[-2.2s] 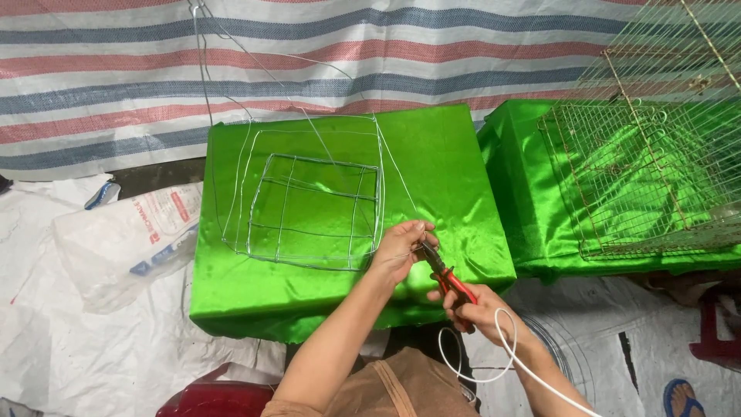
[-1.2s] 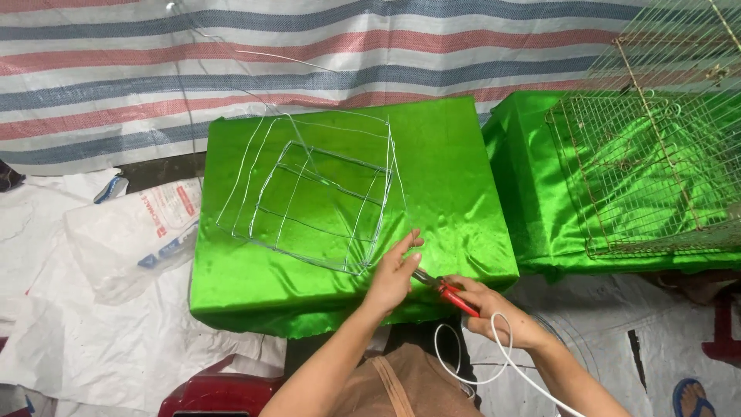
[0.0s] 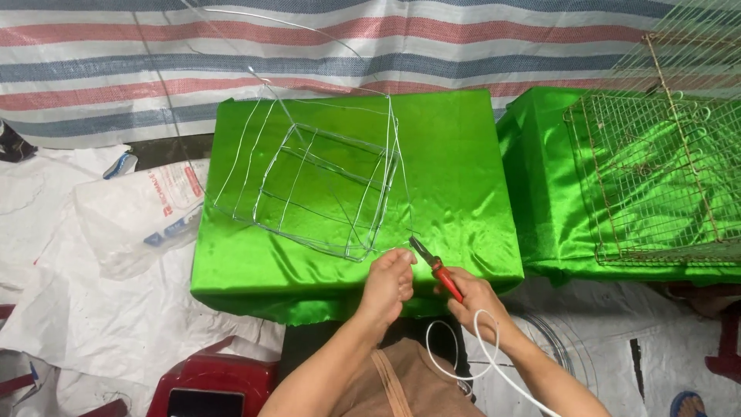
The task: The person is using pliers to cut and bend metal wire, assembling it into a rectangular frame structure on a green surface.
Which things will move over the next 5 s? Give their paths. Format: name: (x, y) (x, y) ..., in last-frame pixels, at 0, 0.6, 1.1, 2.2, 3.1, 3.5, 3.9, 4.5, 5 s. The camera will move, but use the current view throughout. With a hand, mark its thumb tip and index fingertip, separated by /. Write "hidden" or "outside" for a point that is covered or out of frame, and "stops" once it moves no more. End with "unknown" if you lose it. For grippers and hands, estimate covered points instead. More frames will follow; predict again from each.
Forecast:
red-handled pliers: (439, 270) (441, 273) (426, 275) (425, 292) (420, 284) (412, 279) (418, 286) (434, 302) (456, 308)
rectangular wire frame: (321, 181) (334, 175) (341, 164) (332, 177) (340, 176) stops
left hand: (406, 255)/(414, 260) (410, 266)/(424, 253) (399, 220)/(394, 211) (387, 254)/(397, 258) (388, 273)/(392, 280) (383, 277)/(387, 286) (384, 284)/(385, 292) (403, 287)/(411, 291) (423, 288)/(425, 289)
right hand: (449, 303)/(439, 289) (452, 301)/(437, 285) (434, 308)/(417, 299) (431, 333)/(420, 329) (428, 319)/(407, 308) (419, 309)/(413, 309) (422, 306)/(421, 313) (437, 338)/(422, 305) (468, 343)/(459, 311)

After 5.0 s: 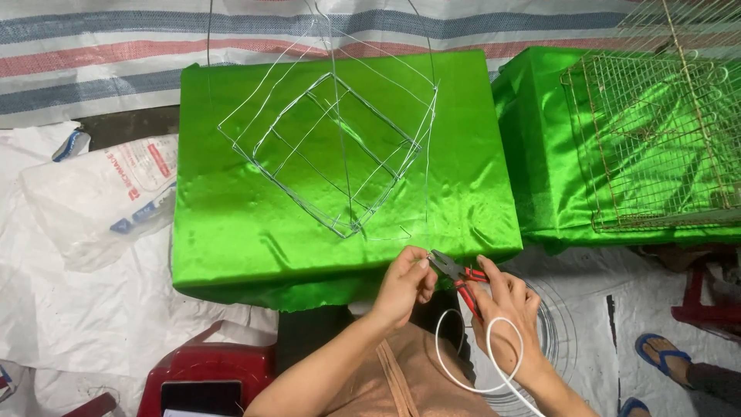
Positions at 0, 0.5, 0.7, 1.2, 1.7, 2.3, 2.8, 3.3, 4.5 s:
red-handled pliers: (462, 280) (458, 283) (461, 283) (454, 287) (427, 281) (425, 276) (425, 281) (424, 281) (469, 237)
rectangular wire frame: (333, 146) (334, 146) (334, 146) (328, 147) (328, 148) (332, 147) (348, 147) (349, 148) (355, 151)
left hand: (427, 262)/(429, 263) (426, 264)/(431, 265) (425, 263)/(431, 270) (408, 268)/(415, 275) (385, 267)/(396, 270) (382, 270)/(390, 274) (373, 268)/(382, 273) (374, 269)/(381, 278) (365, 278)/(374, 265)
right hand: (476, 314)/(465, 283) (477, 307)/(468, 285) (483, 313)/(465, 285) (464, 326)/(441, 298) (442, 319)/(421, 305) (443, 302)/(426, 304) (430, 312)/(407, 291) (415, 300)/(397, 283) (450, 257)/(449, 250)

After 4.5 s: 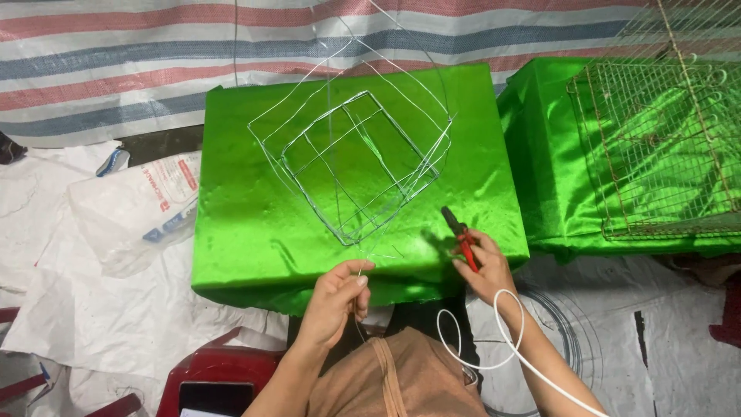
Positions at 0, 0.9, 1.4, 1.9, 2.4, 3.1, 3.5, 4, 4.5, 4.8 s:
red-handled pliers: (462, 239) (455, 241) (455, 241) (455, 241) (455, 241) (455, 241) (455, 241) (455, 241) (454, 222) (453, 219)
rectangular wire frame: (354, 159) (346, 159) (344, 157) (345, 158) (346, 157) (347, 160) (343, 163) stops
left hand: (364, 279)/(373, 267) (348, 265)/(360, 273) (334, 230)/(338, 227) (341, 225)/(353, 228) (339, 232)/(319, 218) (333, 227)/(343, 229) (319, 223)/(331, 217) (304, 226)/(312, 218) (281, 210)/(290, 200) (256, 198)/(268, 190)
right hand: (453, 262)/(452, 255) (375, 212)/(372, 201) (366, 210)/(371, 204) (343, 223)/(366, 214) (346, 212)/(349, 206) (415, 207)/(420, 203) (386, 217)/(389, 211) (392, 222)/(385, 217) (468, 230)/(474, 221) (451, 234)/(458, 224)

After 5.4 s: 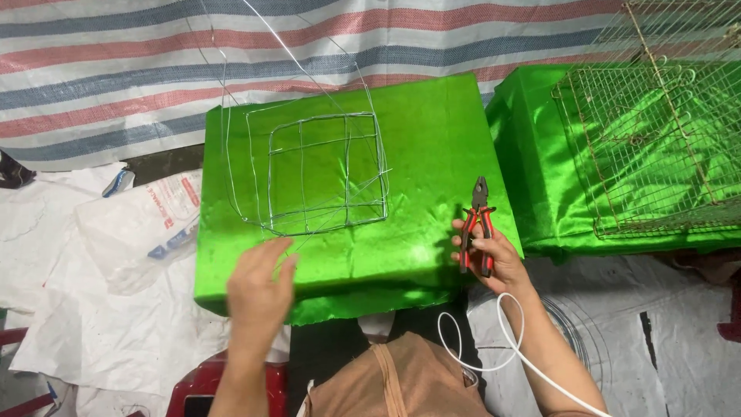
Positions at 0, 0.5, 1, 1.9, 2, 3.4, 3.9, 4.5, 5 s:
red-handled pliers: (477, 222) (423, 219) (409, 205) (407, 197) (407, 196) (399, 228) (426, 223) (434, 209) (422, 185)
left hand: (294, 255)/(289, 240) (353, 207)/(359, 195) (341, 211)/(351, 209) (344, 213)/(354, 212) (344, 213)/(354, 212) (323, 256)/(335, 246) (207, 175)/(208, 166) (207, 201)/(207, 189) (379, 193)/(375, 172)
right hand: (472, 244)/(464, 228) (422, 260)/(407, 241) (414, 251)/(398, 236) (402, 243)/(389, 230) (399, 243)/(390, 232) (405, 257)/(407, 233) (427, 246)/(434, 249) (433, 243)/(435, 229) (438, 217)/(437, 206)

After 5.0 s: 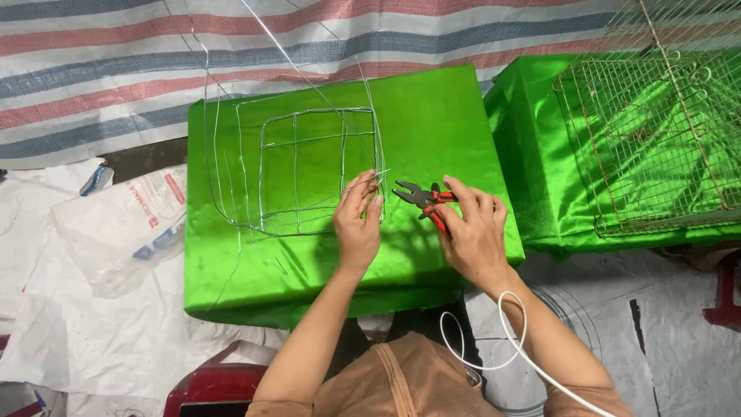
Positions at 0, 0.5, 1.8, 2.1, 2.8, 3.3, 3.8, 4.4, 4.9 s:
red-handled pliers: (432, 203) (427, 192) (407, 240) (405, 234) (436, 208) (428, 203) (432, 205) stops
left hand: (378, 198)/(373, 176) (383, 199)/(373, 175) (373, 196)/(364, 169) (371, 193)/(374, 173) (385, 200)/(384, 186) (387, 201)/(384, 185) (395, 195)/(387, 176) (395, 196)/(364, 173) (397, 193)/(358, 174)
right hand: (439, 221)/(438, 210) (442, 200)/(435, 192) (424, 281)/(393, 255) (430, 271)/(398, 252) (448, 220)/(445, 209) (446, 215)/(441, 206) (444, 221)/(445, 215) (444, 225)/(451, 217) (449, 223)/(452, 215)

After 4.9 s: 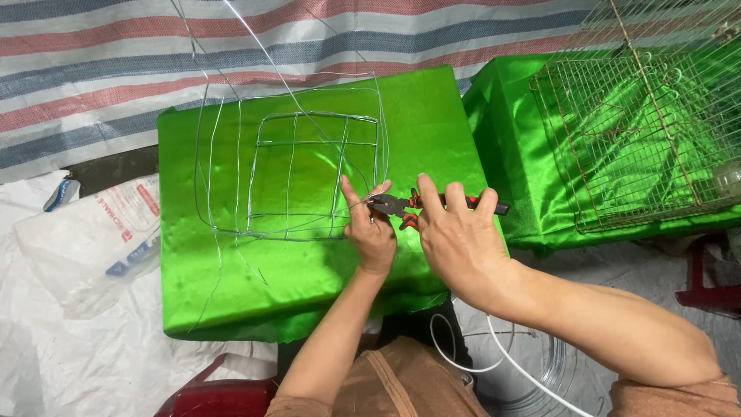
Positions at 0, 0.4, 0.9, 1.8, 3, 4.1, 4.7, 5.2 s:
red-handled pliers: (420, 210) (419, 206) (406, 246) (396, 249) (393, 247) (399, 247) (426, 220) (419, 216)
rectangular wire frame: (306, 173) (313, 170) (314, 167) (314, 167) (320, 166) (319, 166) (313, 168) (309, 170)
left hand: (382, 199)/(341, 182) (378, 202)/(350, 175) (366, 205)/(376, 180) (357, 202)/(372, 188) (356, 203)/(370, 192) (356, 199)/(376, 189) (361, 204)/(370, 183) (377, 206)/(376, 185)
right hand: (436, 229)/(438, 220) (437, 218)/(438, 213) (424, 293)/(393, 271) (432, 279)/(379, 262) (428, 268)/(383, 255) (434, 285)/(386, 266) (454, 245)/(434, 222) (435, 221)/(437, 223)

